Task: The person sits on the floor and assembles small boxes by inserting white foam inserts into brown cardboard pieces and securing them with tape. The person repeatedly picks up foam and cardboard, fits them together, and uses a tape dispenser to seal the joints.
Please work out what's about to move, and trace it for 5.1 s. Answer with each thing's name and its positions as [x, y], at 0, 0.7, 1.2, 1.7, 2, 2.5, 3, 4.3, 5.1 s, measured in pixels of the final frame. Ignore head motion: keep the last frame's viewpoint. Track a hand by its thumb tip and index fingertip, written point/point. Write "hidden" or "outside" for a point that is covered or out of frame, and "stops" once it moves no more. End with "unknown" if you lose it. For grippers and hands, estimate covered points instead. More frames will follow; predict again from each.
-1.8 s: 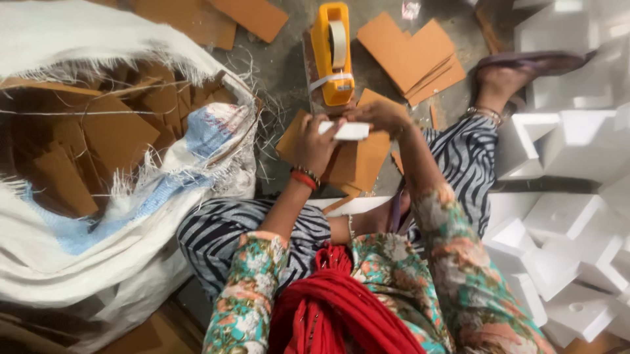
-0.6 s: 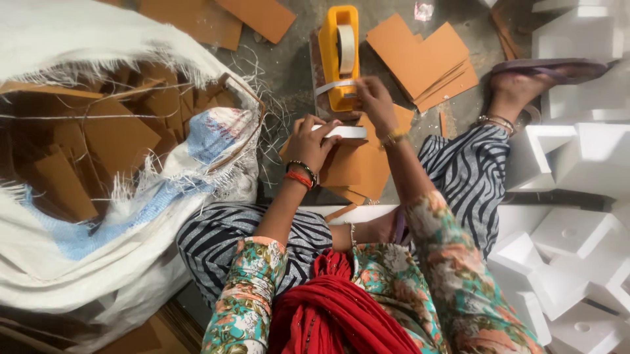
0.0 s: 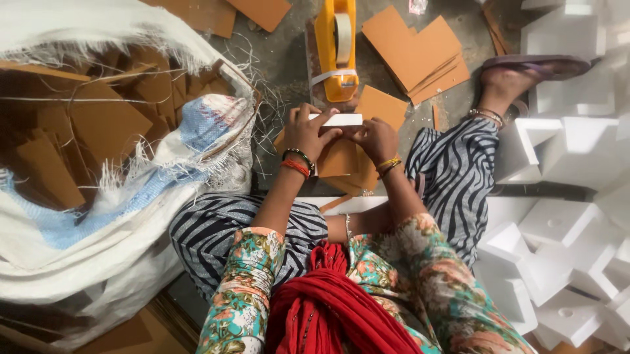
white foam corner clad in brown cardboard: [335, 138] [350, 157] [328, 144] [331, 137] [331, 135] [332, 138] [368, 164] [366, 144] [396, 164]
left hand: [338, 131]/[336, 111] [344, 147]/[361, 137] [318, 114]/[314, 97] [335, 121]/[334, 110] [335, 121]/[334, 110] [324, 131]/[339, 111] [362, 171]/[378, 166] [352, 128]/[344, 116] [388, 187]/[390, 147]
right hand: [354, 130]/[363, 127] [366, 133]/[357, 127] [341, 136]/[337, 114] [345, 67]/[351, 78] [347, 135]/[349, 145] [345, 90]/[339, 96] [386, 153]/[377, 140] [356, 138]/[368, 113] [416, 142]/[406, 123]

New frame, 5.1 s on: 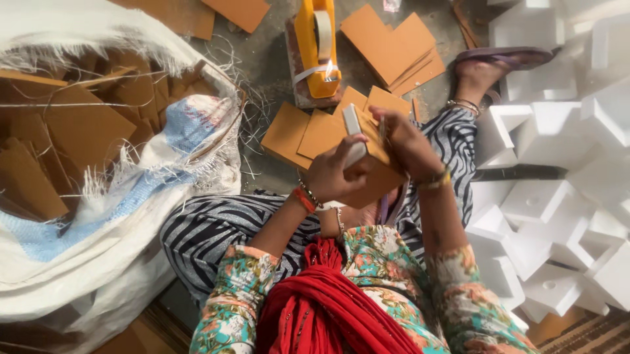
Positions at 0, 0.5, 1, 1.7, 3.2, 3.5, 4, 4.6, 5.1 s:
white foam corner clad in brown cardboard: [370, 155] [434, 238] hidden hidden hidden hidden hidden hidden hidden
white foam corner insert: [502, 134] [502, 134] [502, 134] [533, 109] [343, 140] [339, 140] [346, 143] [339, 143] [318, 170]
creased L-shaped brown cardboard piece: [333, 136] [333, 136] [333, 136] [389, 135] [318, 119] [336, 100] [347, 91] [353, 103] [357, 96]
L-shaped orange-brown cardboard piece: [388, 49] [388, 49] [388, 49] [388, 49] [388, 49] [388, 49] [390, 62] [387, 40] [355, 136]
left hand: [365, 178]/[362, 139] [364, 211]/[378, 166] [324, 145]/[324, 136] [329, 145]/[307, 112] [297, 116]/[292, 110] [317, 123]/[307, 108] [329, 153]/[328, 111] [320, 149]/[323, 109] [313, 144]/[308, 135]
right hand: [386, 131]/[375, 115] [430, 198]/[414, 188] [521, 65]/[536, 52] [519, 122]/[517, 114] [362, 137]/[372, 111] [356, 136]/[365, 111] [372, 64]/[385, 37] [405, 64]/[406, 52] [364, 170]/[355, 148]

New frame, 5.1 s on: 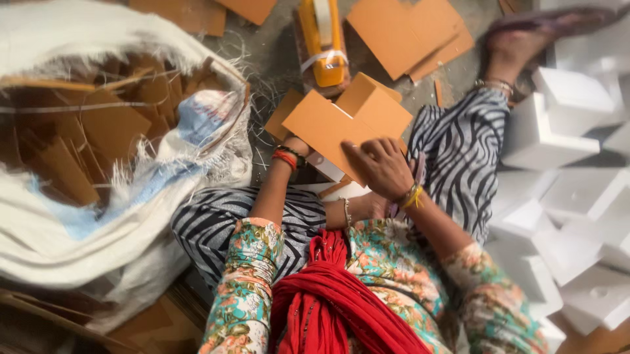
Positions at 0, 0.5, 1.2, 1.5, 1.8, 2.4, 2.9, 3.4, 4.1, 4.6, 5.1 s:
white foam corner insert: [326, 165] [323, 166] [338, 120] [343, 123] [345, 124] [347, 134] [321, 113] [324, 110] [331, 114] [353, 133] [326, 116]
creased L-shaped brown cardboard piece: [361, 90] [360, 96] [370, 117] [363, 103] [365, 104] [365, 112] [325, 103] [325, 102] [334, 106] [349, 119] [329, 107]
L-shaped orange-brown cardboard piece: [346, 130] [350, 131] [326, 158] [333, 152] [332, 153] [348, 166] [319, 145] [321, 139] [326, 144] [345, 146] [316, 147]
left hand: [322, 138]/[319, 130] [322, 135]/[318, 127] [332, 119]/[337, 101] [321, 117]/[325, 102] [336, 132]/[328, 101] [323, 145]/[329, 107] [326, 119]/[310, 96] [331, 114]/[318, 100] [311, 125]/[324, 105] [325, 129]/[337, 111] [323, 127]/[327, 100]
right hand: [358, 165]/[348, 142] [359, 162]/[342, 137] [355, 177]/[338, 153] [338, 171]/[329, 147] [329, 195]/[326, 148] [397, 104]/[387, 109] [337, 102]/[336, 107] [346, 109]/[355, 126] [339, 89]/[340, 93] [367, 144]/[369, 125] [326, 125]/[323, 106]

